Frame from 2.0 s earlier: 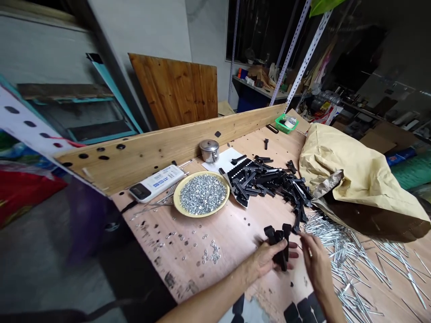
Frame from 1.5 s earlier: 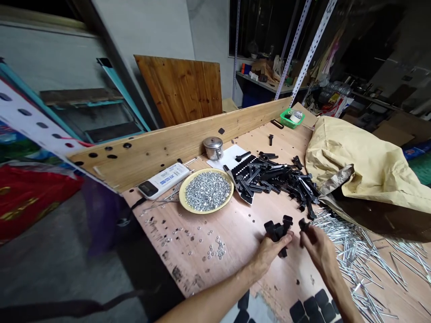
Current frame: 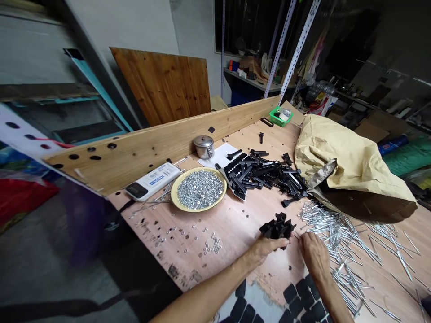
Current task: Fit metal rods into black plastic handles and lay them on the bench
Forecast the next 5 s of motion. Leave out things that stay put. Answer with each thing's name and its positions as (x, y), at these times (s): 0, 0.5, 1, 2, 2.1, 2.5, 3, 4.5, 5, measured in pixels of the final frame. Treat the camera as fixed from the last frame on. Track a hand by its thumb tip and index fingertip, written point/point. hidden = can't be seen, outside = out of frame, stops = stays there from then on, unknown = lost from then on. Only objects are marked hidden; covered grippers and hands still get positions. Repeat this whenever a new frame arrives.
bunch of black plastic handles: (277, 228) (287, 243) (288, 245) (306, 275) (306, 275) (298, 270) (293, 253) (295, 258) (298, 272)
thin metal rod: (298, 236) (308, 243) (308, 244) hidden hidden hidden hidden hidden hidden
thin metal rod: hidden hidden hidden hidden hidden (314, 252) (326, 262) hidden hidden
left hand: (293, 243)/(292, 233) (298, 254)/(295, 240) (300, 260)/(299, 244) (306, 284)/(310, 277) (309, 289)/(312, 279) (306, 294)/(305, 277) (306, 279)/(307, 259) (295, 266)/(296, 259) (296, 270)/(302, 263)
right hand: (304, 237)/(302, 242) (316, 246)/(324, 240) (316, 244)/(310, 240) (336, 276)/(335, 268) (339, 274)/(333, 261) (321, 248)/(314, 252) (345, 261)/(352, 253) (330, 266)/(318, 261) (312, 271)/(296, 243)

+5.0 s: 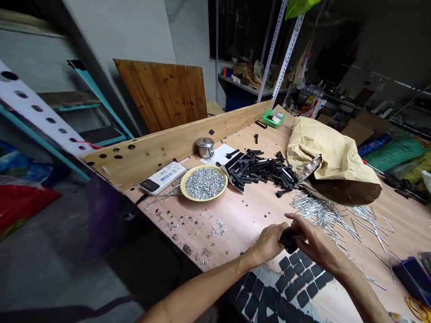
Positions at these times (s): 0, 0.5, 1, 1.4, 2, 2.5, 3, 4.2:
bunch of black plastic handles: (288, 240) (283, 226) (285, 232) (289, 237) (287, 234) (293, 229) (301, 234) (302, 240)
thin metal rod: hidden (326, 264) (324, 239) (298, 240) hidden hidden hidden hidden
left hand: (288, 241)/(292, 235) (297, 244)/(295, 230) (287, 247)/(292, 235) (282, 250)/(288, 237) (288, 250)/(294, 239) (295, 230)/(287, 223) (294, 236)/(298, 222) (302, 245)/(303, 228)
right hand: (297, 235)/(285, 216) (327, 253)/(335, 269) (328, 243)/(324, 241) (300, 237)/(302, 243) (298, 230)/(302, 206) (285, 237)/(285, 225) unknown

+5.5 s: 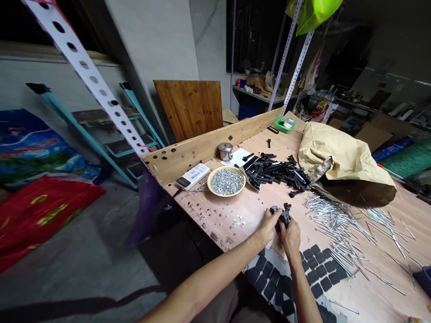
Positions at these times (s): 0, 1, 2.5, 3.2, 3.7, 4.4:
thin metal rod with washer: hidden hidden (253, 231) (255, 246) (257, 254) (266, 248)
left hand: (283, 208)/(278, 209) (259, 218)/(262, 219) (252, 234)/(257, 232) (255, 251)/(258, 257) (256, 258)/(262, 263) (257, 250)/(264, 249)
right hand: (280, 219)/(284, 216) (269, 258)/(266, 242) (255, 233)/(259, 230) (258, 251)/(254, 249) (265, 259)/(256, 254) (266, 251)/(264, 250)

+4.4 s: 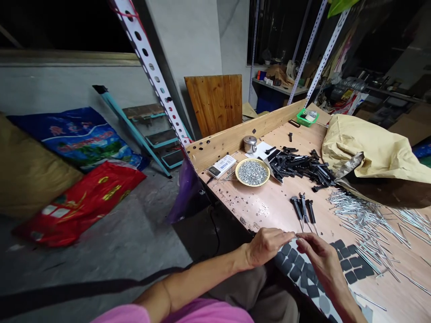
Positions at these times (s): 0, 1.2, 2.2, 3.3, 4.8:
thin metal rod with washer: (296, 236) (306, 243) (311, 254) (316, 269) (297, 247)
left hand: (288, 237)/(293, 237) (308, 247)/(308, 249) (306, 255)/(313, 256) (311, 269)/(312, 271) (293, 249)/(296, 252)
right hand: (299, 238)/(295, 238) (309, 247)/(305, 247) (317, 257)/(311, 256) (327, 280)/(315, 271) (299, 246)/(300, 256)

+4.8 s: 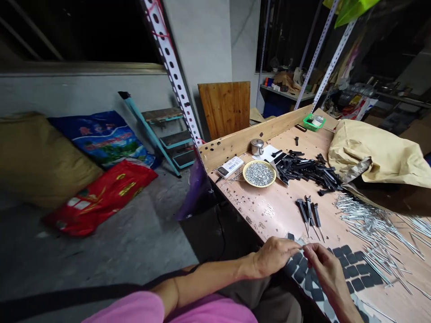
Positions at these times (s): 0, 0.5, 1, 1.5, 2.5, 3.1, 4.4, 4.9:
thin metal rod with washer: (302, 248) (288, 230) (274, 213) (276, 216) (281, 233) (284, 234) (291, 230) (298, 231)
left hand: (297, 249)/(301, 253) (269, 213)/(270, 220) (263, 206)/(265, 213) (272, 216)/(275, 219) (281, 234)/(286, 235) (282, 236)/(286, 241) (291, 231)/(292, 238) (301, 230)/(300, 235)
right hand: (304, 245)/(304, 257) (287, 229)/(285, 232) (274, 211)/(272, 213) (277, 215)/(278, 216) (284, 234)/(281, 234) (288, 237)/(283, 235) (295, 230)/(292, 229) (293, 238)/(290, 235)

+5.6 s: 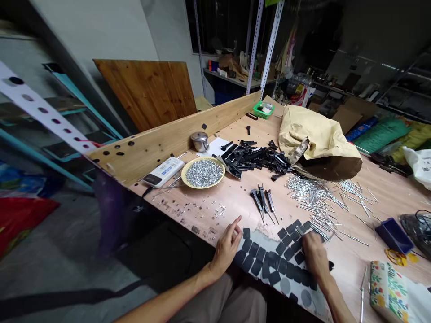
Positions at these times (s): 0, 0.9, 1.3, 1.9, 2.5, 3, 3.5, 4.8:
bunch of black plastic handles: (262, 199) (262, 199) (262, 199) (266, 198) (255, 193) (251, 193) stops
thin metal rod with washer: (301, 233) (285, 245) (288, 265) hidden hidden hidden hidden hidden
left hand: (240, 233)/(242, 219) (239, 233)/(241, 221) (239, 231)/(243, 218) (263, 201)/(265, 204) (260, 181)/(262, 183) (220, 197)/(222, 198) (223, 213)/(233, 212) (235, 232)/(247, 231)
right hand: (303, 241)/(299, 246) (292, 250)/(288, 253) (296, 277)/(292, 279) (274, 255)/(269, 249) (232, 218)/(223, 217) (234, 205)/(230, 210) (229, 207)/(240, 205) (246, 224)/(244, 226)

